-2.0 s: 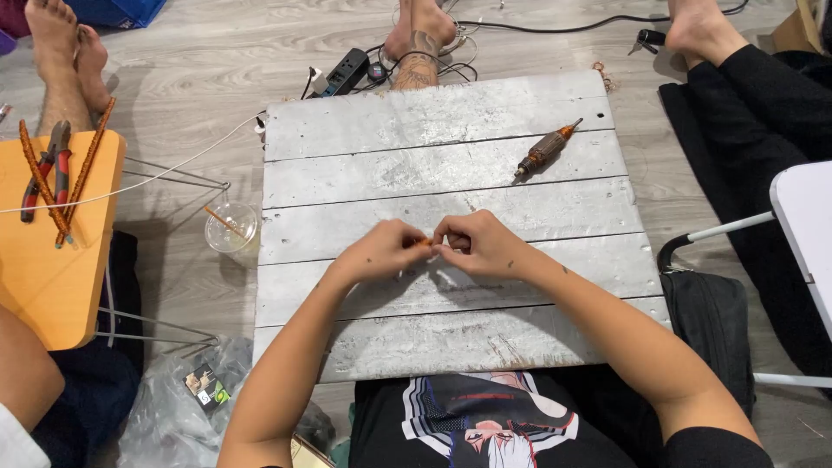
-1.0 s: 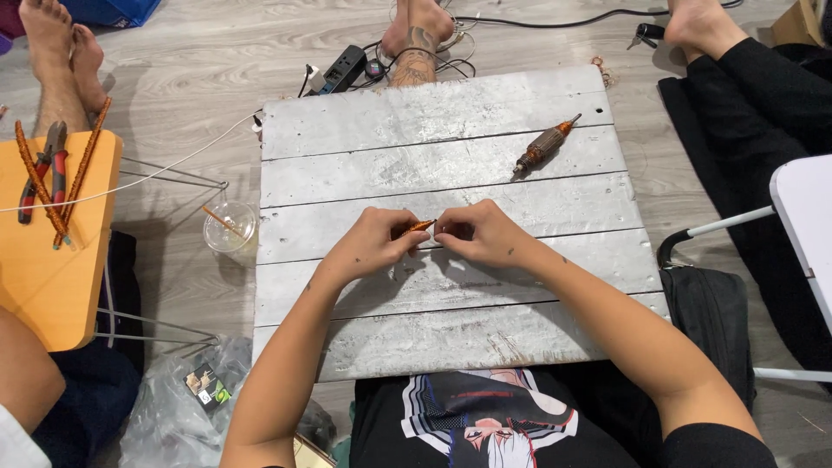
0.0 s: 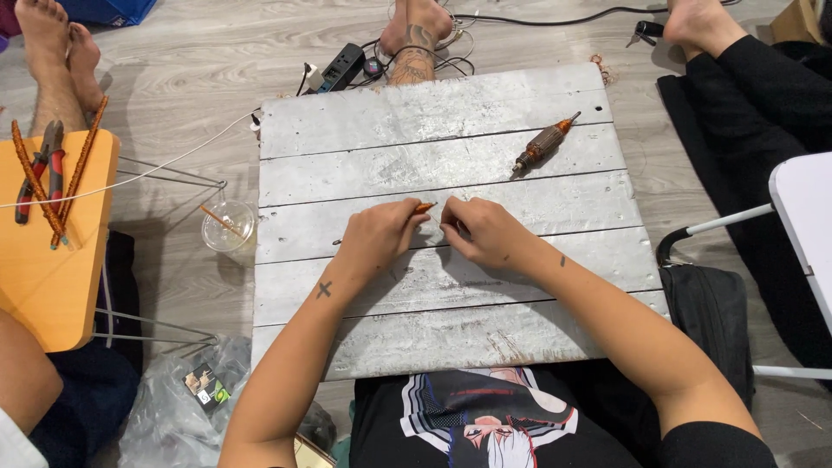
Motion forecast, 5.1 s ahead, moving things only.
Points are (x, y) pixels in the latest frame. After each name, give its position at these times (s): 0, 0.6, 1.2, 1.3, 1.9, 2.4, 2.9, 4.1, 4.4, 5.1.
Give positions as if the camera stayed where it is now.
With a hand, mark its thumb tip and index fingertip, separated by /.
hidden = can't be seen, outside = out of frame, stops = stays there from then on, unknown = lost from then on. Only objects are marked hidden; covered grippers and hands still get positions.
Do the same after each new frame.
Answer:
thin metal rod wound with copper wire: (420, 209) (426, 216) (430, 223) (428, 215) (438, 236) (420, 208) (430, 220) (423, 238) (424, 223) (422, 226)
left hand: (423, 216)/(419, 207) (430, 222)/(427, 215) (433, 229)/(430, 225) (431, 223)/(427, 217) (442, 242)/(434, 240) (428, 214)/(424, 208) (434, 229)/(430, 223) (439, 241)/(439, 247) (431, 233)/(428, 232) (429, 235)/(423, 234)

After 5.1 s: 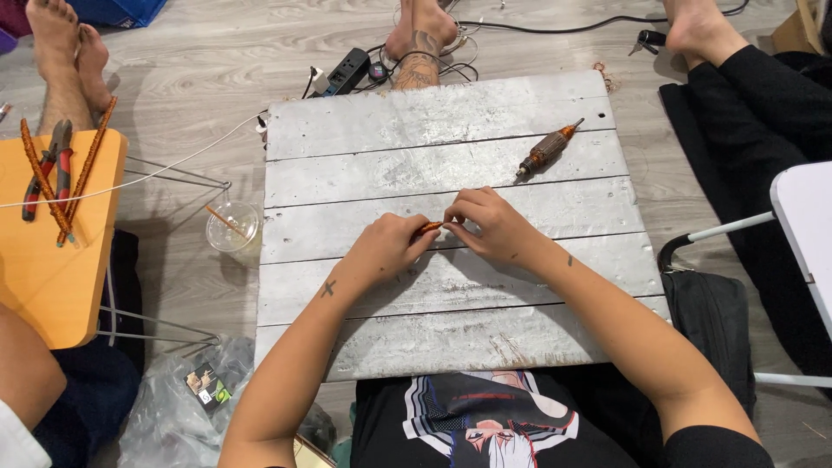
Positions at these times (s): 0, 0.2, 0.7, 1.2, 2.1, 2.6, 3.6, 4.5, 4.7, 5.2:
thin metal rod wound with copper wire: (426, 227) (423, 217) (435, 230) (425, 214) (412, 220) (422, 230) (416, 228) (466, 227) (465, 223) (446, 221)
left hand: (433, 236)/(426, 235) (431, 225)/(427, 227) (449, 233)/(442, 235) (439, 216)/(429, 222) (426, 226)/(421, 230) (433, 238)/(426, 243) (424, 230)/(409, 252) (472, 232)/(453, 236) (473, 227)/(456, 229) (452, 224)/(433, 230)
right hand: (447, 225)/(447, 222) (448, 227)/(446, 224) (456, 208)/(456, 207) (449, 218)/(452, 217) (445, 226)/(443, 227) (443, 235)/(443, 236) (436, 240)/(439, 240) outside outside/(824, 465) (714, 410)/(762, 423)

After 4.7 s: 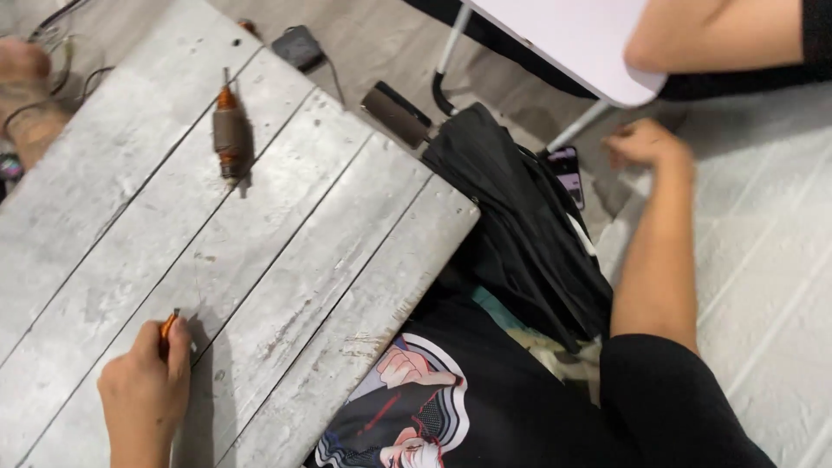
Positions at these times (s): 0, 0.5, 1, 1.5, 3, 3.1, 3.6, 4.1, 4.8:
thin metal rod wound with copper wire: (166, 330) (161, 337) (162, 338) (162, 336) (136, 359) (143, 351) (149, 348) stops
left hand: (177, 325)/(166, 344) (170, 333)/(162, 357) (171, 332)/(165, 354) (172, 332)/(165, 355) (152, 353)/(146, 365) (157, 347)/(152, 359) (160, 344)/(157, 355) stops
right hand: (607, 143)/(611, 154) (535, 186)/(564, 163) (537, 182)/(553, 164) (540, 183)/(557, 164) (608, 133)/(603, 154) (603, 152)/(606, 164) (549, 187)/(587, 150) (560, 184)/(585, 152) (563, 180)/(584, 156)

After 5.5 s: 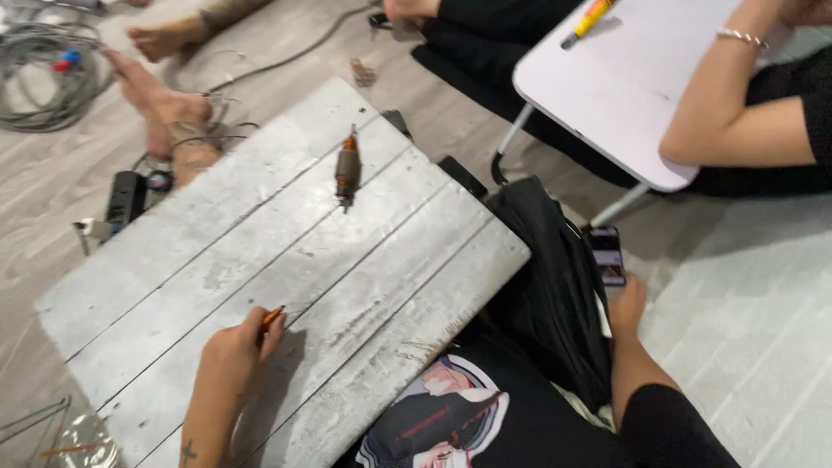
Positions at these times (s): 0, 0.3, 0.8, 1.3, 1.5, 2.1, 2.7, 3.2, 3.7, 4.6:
thin metal rod wound with copper wire: (269, 320) (279, 312) (294, 307) (283, 311) (284, 311) (268, 324) (253, 335) (240, 321) (245, 327) (255, 332)
left hand: (281, 324)/(266, 328) (290, 312)/(276, 324) (306, 308)/(294, 314) (296, 313)/(284, 317) (297, 314)/(285, 317) (280, 326)/(267, 335) (268, 333)/(252, 341) (253, 320)/(247, 338) (259, 325)/(251, 344) (257, 339)/(257, 365)
right hand: (600, 287)/(623, 274) (601, 275)/(619, 260) (603, 279)/(615, 268) (595, 278)/(609, 264) (595, 278)/(611, 264) (635, 258)/(633, 270) (646, 148)/(639, 175) (260, 320)/(249, 306) (269, 312)/(272, 318) (267, 305)/(268, 304)

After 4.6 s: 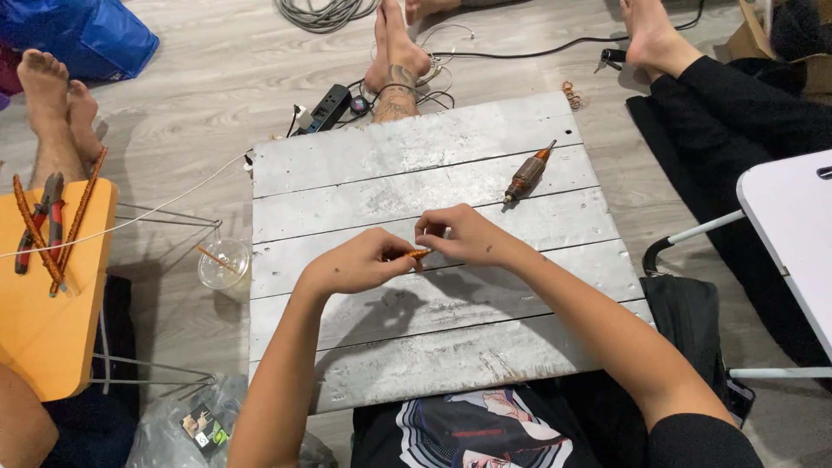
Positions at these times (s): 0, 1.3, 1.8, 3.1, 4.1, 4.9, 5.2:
thin metal rod wound with copper wire: (413, 255) (422, 264) (433, 229) (438, 238) (441, 243) (414, 232) (385, 226)
left hand: (412, 261)/(401, 282) (424, 268)/(420, 289) (432, 232)/(440, 242) (443, 241)/(437, 252) (448, 246)/(443, 257) (422, 237)/(417, 246) (396, 223)/(389, 242)
right hand: (422, 239)/(422, 239) (424, 236)/(425, 234) (466, 248)/(464, 240) (736, 416)/(743, 420) (732, 416)/(744, 425) (786, 438)/(784, 455) (766, 267)/(758, 245)

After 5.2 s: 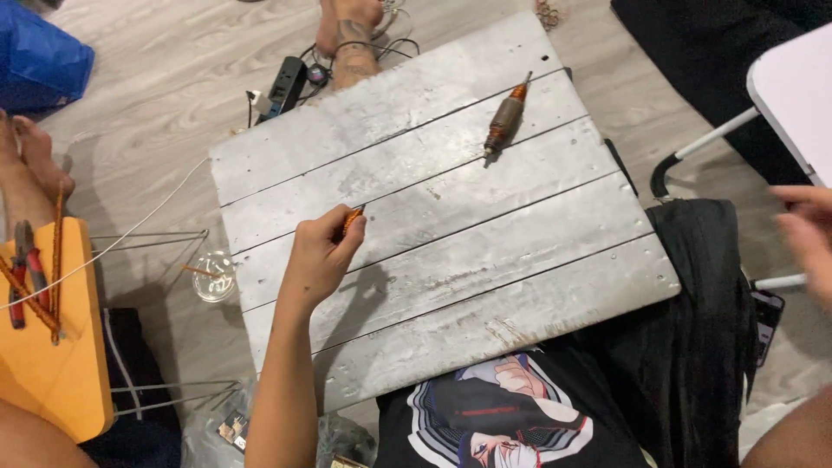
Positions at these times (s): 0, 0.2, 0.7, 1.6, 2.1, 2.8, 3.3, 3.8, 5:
thin metal rod wound with copper wire: (351, 221) (352, 223) (367, 229) (371, 233) (372, 221) (363, 222) (370, 224) (384, 230) (390, 252)
motor armature with copper windings: (506, 118) (506, 118) (506, 118) (506, 118) (506, 118) (506, 118) (506, 118) (523, 132) (500, 120)
left hand: (362, 217)/(358, 237) (368, 222)/(361, 241) (380, 233)/(370, 246) (375, 243)/(379, 244) (371, 232)/(376, 237) (360, 233)/(370, 238) (370, 236)/(374, 247) (385, 240)/(390, 248) (390, 263)/(390, 272)
right hand: (786, 216)/(776, 190) (473, 250)/(448, 226) (392, 228)/(392, 232) (391, 233)/(391, 232) (395, 242)/(391, 238) (388, 238)/(391, 238) (393, 242)/(393, 242) (394, 237)/(395, 236) (388, 236)/(396, 233)

